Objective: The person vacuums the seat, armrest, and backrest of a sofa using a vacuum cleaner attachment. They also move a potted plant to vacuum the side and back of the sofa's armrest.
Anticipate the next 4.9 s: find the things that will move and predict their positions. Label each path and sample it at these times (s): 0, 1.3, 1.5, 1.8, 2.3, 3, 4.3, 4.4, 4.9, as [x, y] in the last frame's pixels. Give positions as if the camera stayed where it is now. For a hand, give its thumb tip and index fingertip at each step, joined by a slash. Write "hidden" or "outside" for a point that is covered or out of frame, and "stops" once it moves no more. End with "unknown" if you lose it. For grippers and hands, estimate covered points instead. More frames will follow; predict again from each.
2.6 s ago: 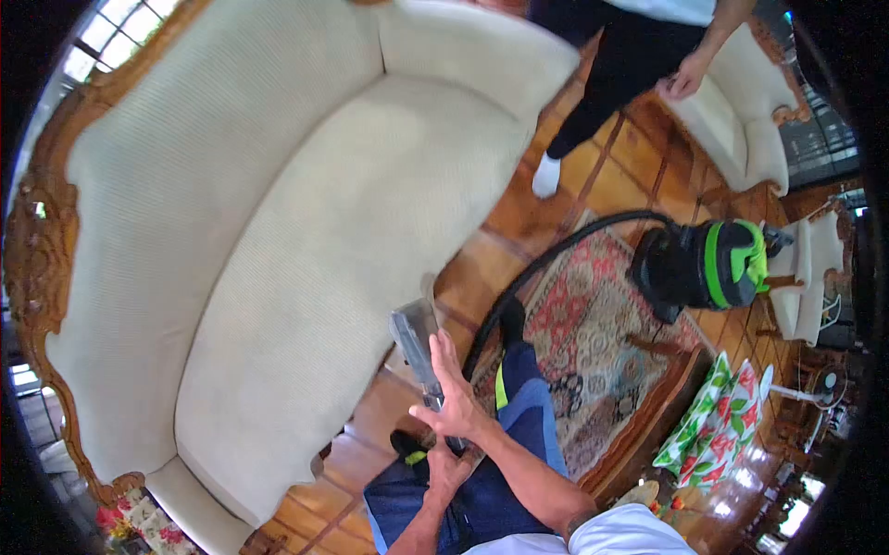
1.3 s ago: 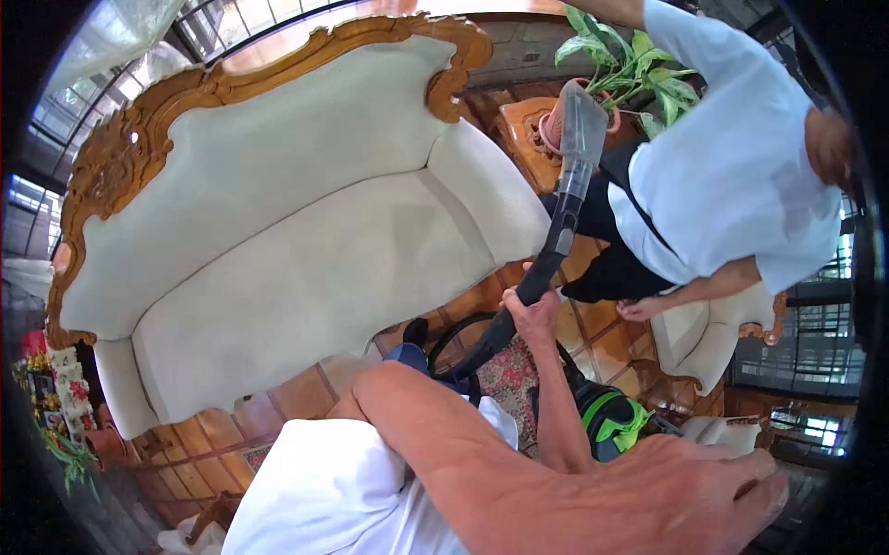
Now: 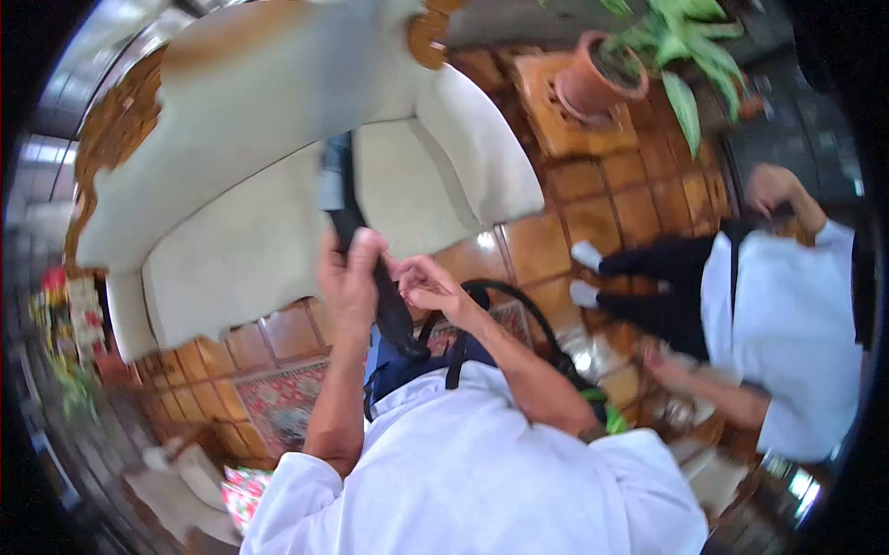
black vacuum wand with clear upholstery nozzle: [343, 211] [445, 323] [487, 339] [474, 345] [458, 311] [380, 192] [409, 198] [401, 190] [405, 189]
left hand: [365, 228]/[366, 231] [450, 332]/[441, 337] [489, 351]/[474, 347] [485, 350]/[478, 349] [477, 317]/[470, 323] [386, 205]/[396, 218] [398, 147]/[379, 142] [412, 139]/[392, 130] [418, 142]/[406, 133]
right hand: [409, 293]/[397, 268] [574, 442]/[599, 418] [573, 449]/[601, 424] [581, 451]/[611, 430] [561, 404]/[585, 387] [371, 160]/[394, 158] [399, 209]/[416, 218] [403, 216]/[417, 222] [403, 209]/[409, 217]

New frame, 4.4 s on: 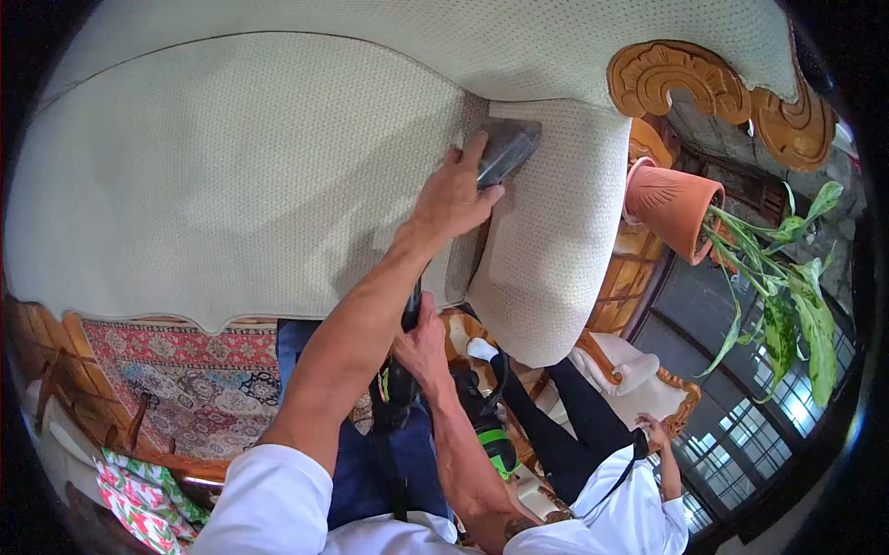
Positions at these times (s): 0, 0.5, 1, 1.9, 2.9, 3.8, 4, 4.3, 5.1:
black vacuum wand with clear upholstery nozzle: [421, 257] [416, 234] [422, 229] [427, 264] [422, 309] [416, 344] [414, 351] [413, 360] [409, 374]
left hand: [494, 184]/[463, 128] [479, 164]/[461, 122] [493, 120]/[477, 118] [490, 172]/[480, 163] [486, 223]/[473, 207] [477, 267]/[468, 246] [476, 277]/[466, 254] [472, 286]/[463, 266] [466, 306]/[457, 284]
right hand: [402, 298]/[414, 306] [401, 273]/[400, 282] [413, 271]/[402, 284] [410, 312]/[399, 323] [408, 348]/[398, 356] [402, 377]/[393, 384] [401, 383]/[391, 390] [400, 390]/[390, 396] [396, 402]/[389, 408]

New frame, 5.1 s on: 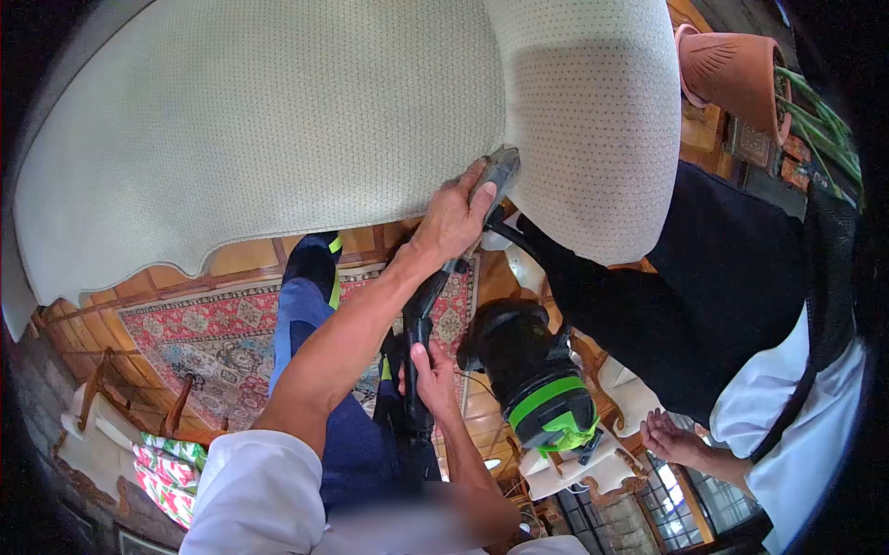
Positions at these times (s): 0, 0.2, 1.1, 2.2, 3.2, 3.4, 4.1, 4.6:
black vacuum wand with clear upholstery nozzle: [425, 296] [427, 299] [397, 299] [418, 145] [427, 231] [428, 255] [428, 297] [429, 315]
left hand: [491, 181]/[479, 160] [491, 186]/[478, 163] [444, 124]/[430, 95] [480, 11]/[476, 22] [499, 94]/[482, 87] [500, 120]/[481, 105] [498, 172]/[481, 146] [495, 199]/[481, 170]
right hand: [414, 341]/[408, 350] [415, 345]/[409, 354] [396, 363]/[401, 365] [408, 212]/[406, 240] [417, 295]/[410, 313] [419, 312]/[413, 329] [419, 346]/[412, 357] [421, 362]/[415, 371]

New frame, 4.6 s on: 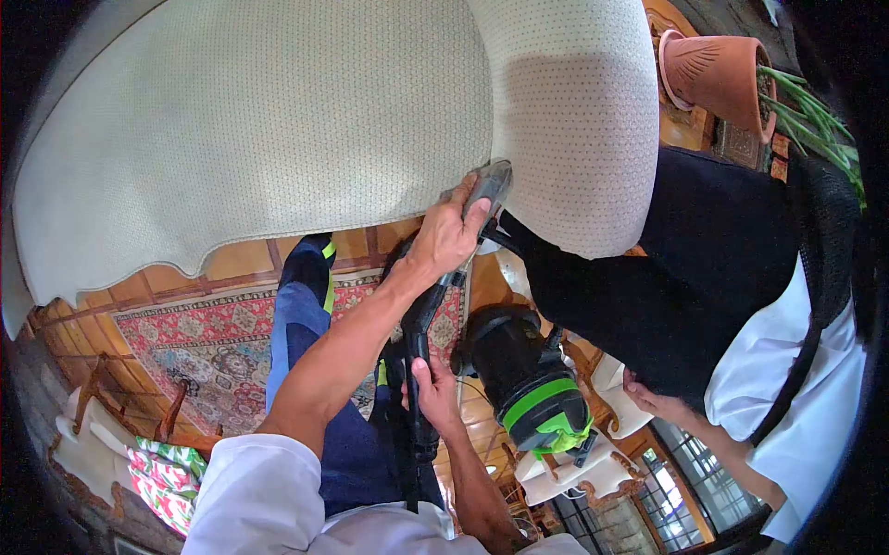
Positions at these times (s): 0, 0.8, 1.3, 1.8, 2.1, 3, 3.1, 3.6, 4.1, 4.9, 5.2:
black vacuum wand with clear upholstery nozzle: [424, 308] [436, 370] [399, 114] [388, 79] [394, 92] [421, 222] [423, 232] [423, 278] [426, 307] [425, 337] [424, 347]
left hand: [485, 196]/[472, 170] [502, 262]/[487, 231] outside outside outside [501, 59]/[472, 50] [502, 69]/[474, 56] [505, 124]/[475, 102] [506, 163]/[475, 140] [498, 209]/[469, 176] [495, 225]/[468, 189]
right hand: [416, 356]/[410, 366] [431, 403]/[421, 413] [403, 199]/[411, 219] [388, 130]/[378, 167] [397, 137]/[381, 181] [421, 272]/[412, 299] [423, 281]/[410, 306] [422, 322]/[410, 340] [422, 350]/[412, 361] [420, 375]/[409, 381] [418, 383]/[410, 390]

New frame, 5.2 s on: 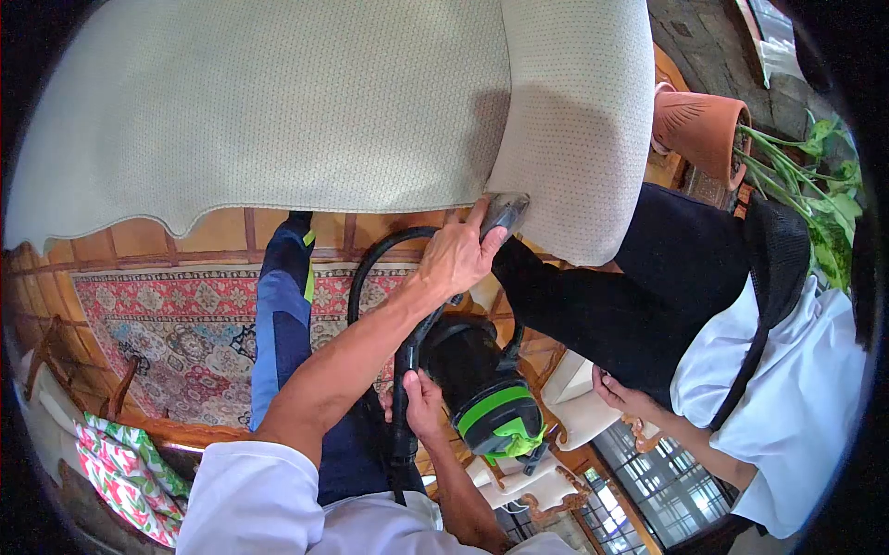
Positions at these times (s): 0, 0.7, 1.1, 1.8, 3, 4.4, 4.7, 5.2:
black vacuum wand with clear upholstery nozzle: [420, 332] [417, 282] [483, 69] [468, 187] [431, 320] [504, 141] [517, 65] [510, 130]
left hand: [502, 226]/[478, 192] [538, 109]/[500, 70] outside [560, 65]/[525, 53] [526, 201]/[499, 169] outside outside [588, 10]/[541, 2]
right hand: [406, 368]/[395, 376] [398, 342]/[391, 355] [482, 115]/[456, 161] [458, 244]/[434, 273] [418, 361]/[401, 372] [500, 227]/[466, 262] [531, 105]/[495, 159] [518, 185]/[479, 231]

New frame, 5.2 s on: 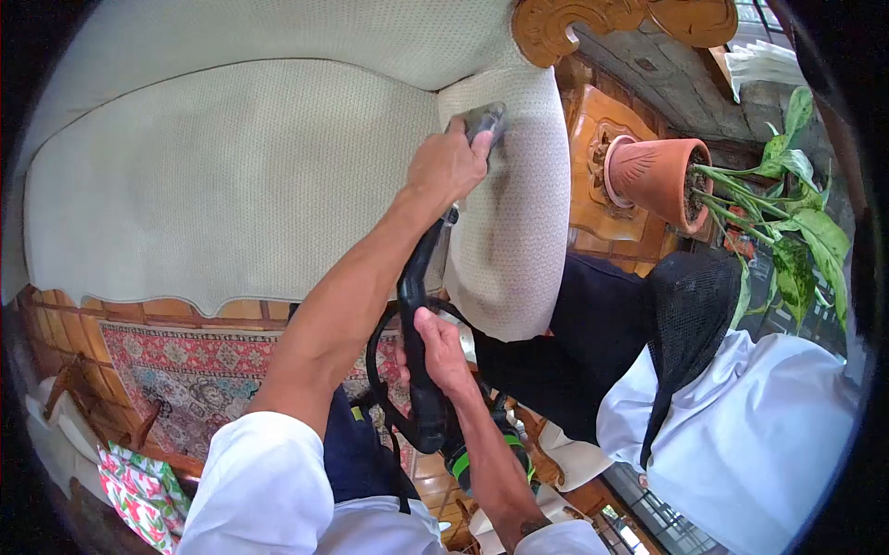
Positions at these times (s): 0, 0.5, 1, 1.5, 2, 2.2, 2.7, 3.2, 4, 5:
black vacuum wand with clear upholstery nozzle: [420, 261] [416, 334] [415, 368] [410, 393] [409, 413] [405, 419] [413, 451] [466, 259] [503, 222] [500, 202]
left hand: [486, 131]/[454, 126] [486, 213]/[457, 202] [481, 254]/[453, 231] [476, 291]/[449, 265] [469, 316]/[444, 289] [466, 327]/[441, 301] [482, 373]/[452, 331] [454, 332]/[456, 283] [513, 298]/[501, 287] [487, 247]/[517, 285]
right hand: [421, 304]/[403, 332] [418, 370]/[403, 388] [414, 400]/[401, 416] [408, 422]/[394, 435] [406, 439]/[393, 447] [405, 444]/[391, 453] [404, 477]/[394, 481] [465, 313]/[439, 327] [488, 122]/[544, 82] [477, 126]/[492, 74]

